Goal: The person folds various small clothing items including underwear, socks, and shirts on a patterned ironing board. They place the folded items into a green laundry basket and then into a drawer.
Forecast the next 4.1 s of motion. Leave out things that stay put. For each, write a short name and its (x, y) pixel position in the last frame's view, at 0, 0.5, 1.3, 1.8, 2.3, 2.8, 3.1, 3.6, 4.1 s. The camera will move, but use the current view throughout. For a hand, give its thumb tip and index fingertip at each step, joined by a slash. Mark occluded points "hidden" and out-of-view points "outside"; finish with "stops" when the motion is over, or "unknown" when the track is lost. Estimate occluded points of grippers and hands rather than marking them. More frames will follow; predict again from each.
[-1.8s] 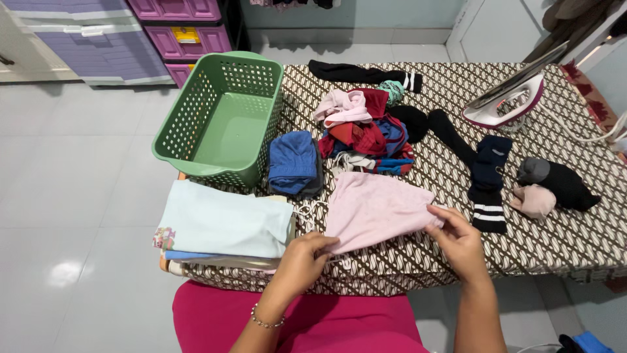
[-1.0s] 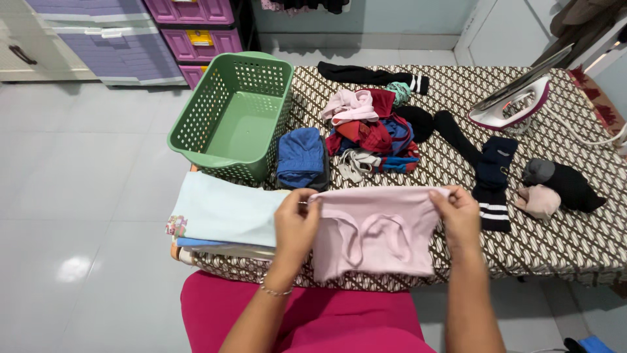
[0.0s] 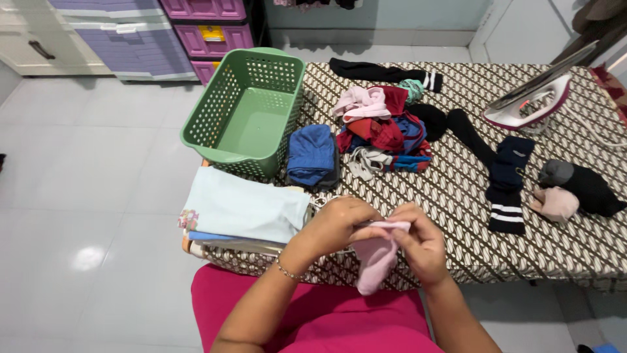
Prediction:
light pink camisole: (378, 251) (279, 214) (233, 202) (240, 204) (248, 201) stops
blue briefs: (410, 131) (410, 131) (410, 131) (410, 131) (410, 131) (410, 131) (410, 131) (410, 131) (384, 140)
red bra: (375, 127) (375, 127) (375, 127) (375, 127) (375, 127) (375, 127) (428, 121) (468, 124) (479, 128)
crumpled pale pink garment: (362, 102) (362, 102) (362, 102) (362, 102) (362, 102) (362, 102) (414, 98) (465, 117) (467, 123)
off-white socks: (368, 162) (368, 162) (368, 162) (368, 162) (368, 162) (370, 162) (435, 136) (450, 162) (468, 169)
left hand: (386, 237)/(384, 217) (264, 172)/(267, 163) (203, 179)/(190, 174) (237, 188)/(240, 177) (241, 188)/(229, 165) (386, 237)/(390, 218) (384, 242)/(386, 224) (369, 225)/(355, 201) (370, 267)/(366, 220)
right hand: (395, 233)/(394, 218) (333, 235)/(325, 218) (294, 208)/(302, 173) (257, 230)/(250, 204) (313, 243)/(302, 223) (379, 160)/(374, 138) (448, 138)/(461, 127) (472, 149)/(485, 135) (380, 160)/(386, 148)

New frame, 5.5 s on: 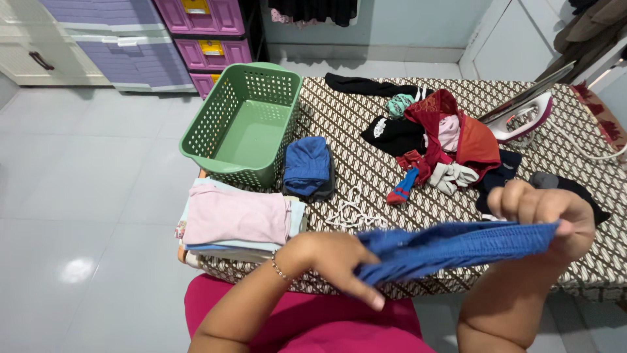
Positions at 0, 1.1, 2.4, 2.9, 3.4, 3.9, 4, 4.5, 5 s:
blue briefs: (451, 247) (341, 253) (388, 211) (406, 224) (409, 217) (404, 244) (406, 245) (402, 238) (396, 234)
left hand: (372, 302)/(369, 279) (353, 222)/(364, 214) (297, 181)/(310, 181) (297, 195)/(297, 194) (349, 185)/(336, 175) (344, 277)/(331, 258) (358, 277)/(344, 251) (389, 263)/(388, 239) (392, 251)/(387, 237)
right hand: (571, 227)/(544, 237) (376, 265)/(368, 225) (491, 210)/(467, 203) (540, 235)/(520, 230) (465, 173)/(473, 176) (463, 273)/(464, 258) (454, 265)/(460, 250) (420, 263)/(418, 228) (428, 246)/(422, 221)

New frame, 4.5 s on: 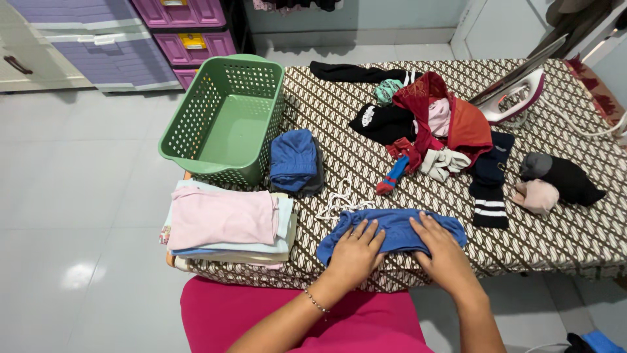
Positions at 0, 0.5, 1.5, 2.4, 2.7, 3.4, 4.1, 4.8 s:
blue briefs: (394, 229) (386, 226) (319, 212) (274, 152) (265, 153) (276, 158) (281, 152) (281, 152)
black beanie with white lettering: (383, 123) (383, 123) (383, 123) (383, 123) (383, 123) (383, 123) (383, 122) (329, 151)
left hand: (382, 255)/(381, 231) (384, 243)/(379, 229) (319, 222)/(315, 188) (239, 196)/(240, 187) (250, 196)/(240, 180) (264, 207)/(250, 193) (262, 206)/(249, 195) (253, 210)/(251, 197)
right hand: (413, 253)/(411, 218) (421, 235)/(414, 211) (329, 249)/(350, 207) (281, 180)/(278, 150) (264, 163)/(265, 124) (277, 158)/(277, 135) (372, 133)/(370, 127) (351, 164)/(359, 155)

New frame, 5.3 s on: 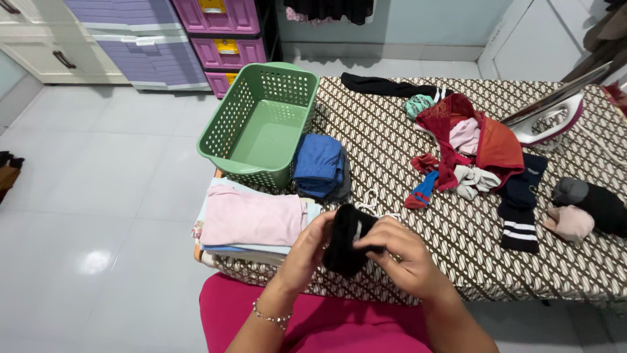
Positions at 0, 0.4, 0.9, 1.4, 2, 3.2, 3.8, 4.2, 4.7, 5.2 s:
black beanie with white lettering: (350, 240) (367, 246) (354, 265) (357, 248) (367, 257) (345, 245) (393, 260) (366, 268) (396, 260) (403, 218)
left hand: (323, 228)/(343, 219) (344, 242)/(356, 243) (348, 240)/(356, 250) (313, 206)/(323, 214) (331, 215)/(345, 220) (306, 245)/(344, 214) (360, 255)/(367, 227) (319, 254)/(347, 239) (342, 272)/(312, 249) (346, 250)/(353, 241)
right hand: (369, 254)/(362, 246) (394, 205)/(400, 191) (355, 259)/(361, 242) (393, 275)/(403, 268) (390, 225)/(383, 213) (371, 232)/(347, 232) (453, 251)/(399, 230) (413, 264)/(382, 242) (448, 267)/(467, 249) (461, 251)/(457, 242)

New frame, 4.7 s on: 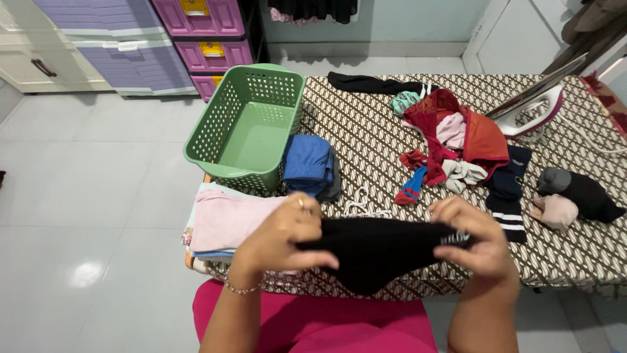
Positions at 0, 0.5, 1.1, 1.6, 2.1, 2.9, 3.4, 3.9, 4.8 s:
blue briefs: (308, 161) (308, 161) (308, 161) (308, 161) (308, 161) (308, 161) (308, 161) (308, 161) (263, 102)
stack of folded blue and gray underwear: (316, 185) (316, 185) (316, 185) (316, 185) (316, 185) (316, 185) (316, 185) (316, 185) (274, 131)
black beanie with white lettering: (382, 251) (389, 211) (384, 224) (380, 225) (372, 208) (263, 148) (262, 164) (280, 158) (280, 158)
left hand: (332, 266)/(301, 245) (337, 245)/(343, 236) (345, 218)/(344, 203) (389, 262)/(384, 219) (372, 244)/(346, 200) (249, 222)/(250, 199) (245, 216)/(242, 199) (250, 197)/(244, 180) (206, 163)/(204, 166)
right hand: (436, 256)/(454, 238) (449, 241)/(446, 232) (417, 208)/(431, 190) (407, 246)/(392, 206) (365, 241)/(390, 188) (267, 160)/(262, 153) (259, 174)/(256, 158) (308, 149)/(323, 110) (294, 105)/(287, 109)

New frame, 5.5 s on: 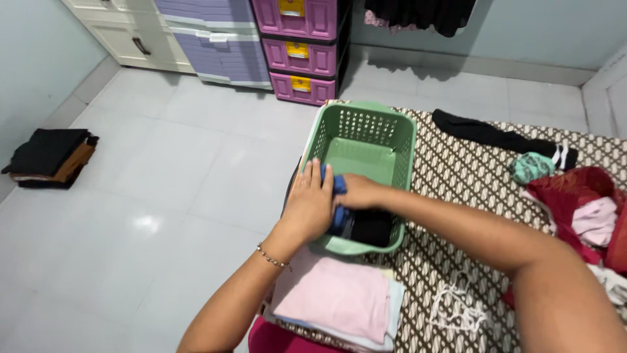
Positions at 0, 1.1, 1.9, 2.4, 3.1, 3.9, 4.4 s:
blue briefs: (335, 194) (369, 174) stops
stack of folded blue and gray underwear: (341, 216) (394, 179) stops
red bra: (573, 206) (559, 245) (525, 234) (554, 274) (495, 202) (519, 239) (480, 239)
left hand: (339, 197)/(329, 164) (471, 232)/(443, 210) outside (581, 165)/(546, 200) (562, 131)/(591, 134) outside (595, 174)/(581, 161)
right hand: (331, 205)/(324, 187) outside outside outside outside outside outside/(625, 168)

